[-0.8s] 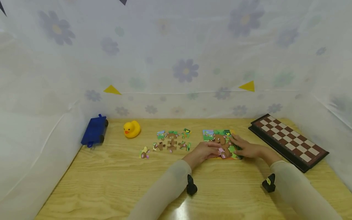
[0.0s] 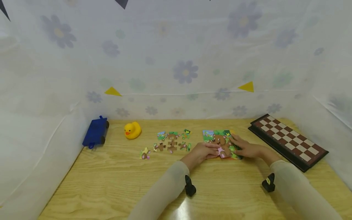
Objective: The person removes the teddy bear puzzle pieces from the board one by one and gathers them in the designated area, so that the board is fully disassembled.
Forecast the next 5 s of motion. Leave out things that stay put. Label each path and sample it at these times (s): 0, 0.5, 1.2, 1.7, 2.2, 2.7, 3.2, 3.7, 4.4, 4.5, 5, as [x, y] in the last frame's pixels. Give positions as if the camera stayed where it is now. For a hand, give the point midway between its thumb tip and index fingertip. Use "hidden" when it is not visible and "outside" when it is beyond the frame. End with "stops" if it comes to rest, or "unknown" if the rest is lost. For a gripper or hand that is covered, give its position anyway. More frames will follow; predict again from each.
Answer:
pink and brown puzzle piece: [224, 152] [212, 155] [172, 156] [160, 157] stops
left hand: [221, 149] [208, 152] [169, 152] [157, 154] [156, 152] [157, 148] [171, 145] [193, 146] [226, 149] [228, 149] [230, 147]

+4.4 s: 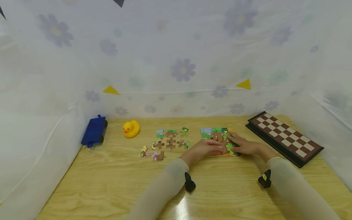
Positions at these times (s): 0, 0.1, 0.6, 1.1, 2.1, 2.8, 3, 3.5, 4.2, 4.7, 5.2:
green leafy corner puzzle piece: [232, 150] [232, 150] [232, 150] [232, 150] [233, 149] [233, 149] [234, 149] [233, 148] [227, 147] [202, 149] [181, 149]
left hand: [224, 146] [226, 146] [228, 145] [227, 142] [227, 143] [231, 144] [233, 145] [231, 144] [224, 143] [200, 144] [179, 144]

